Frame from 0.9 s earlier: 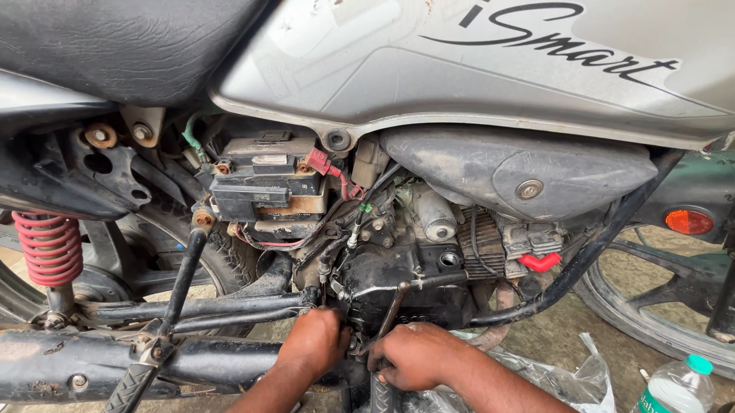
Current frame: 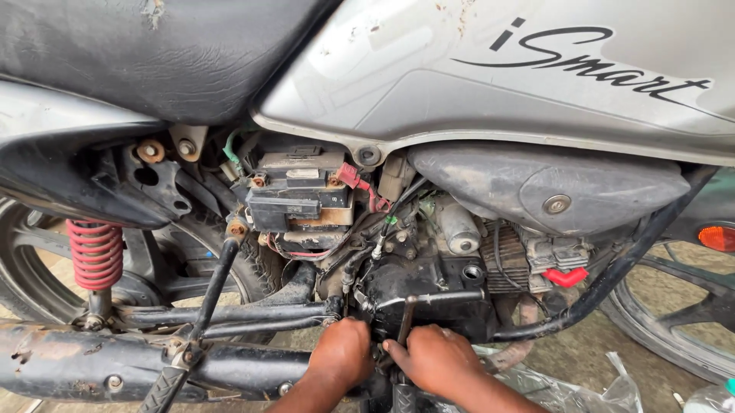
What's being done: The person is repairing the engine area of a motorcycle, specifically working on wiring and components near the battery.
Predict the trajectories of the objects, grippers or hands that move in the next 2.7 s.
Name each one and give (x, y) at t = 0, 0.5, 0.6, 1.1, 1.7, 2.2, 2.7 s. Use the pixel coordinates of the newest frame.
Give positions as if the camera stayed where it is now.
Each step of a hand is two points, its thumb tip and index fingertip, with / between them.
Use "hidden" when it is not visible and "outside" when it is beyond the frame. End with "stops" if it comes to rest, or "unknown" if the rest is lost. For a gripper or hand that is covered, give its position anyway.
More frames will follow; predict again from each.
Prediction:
left hand: (362, 356)/(356, 351) (355, 350)/(354, 350) (355, 356)/(352, 353) (361, 346)/(355, 344) (363, 339)/(349, 339) (363, 337)/(345, 341) (357, 342)/(348, 339)

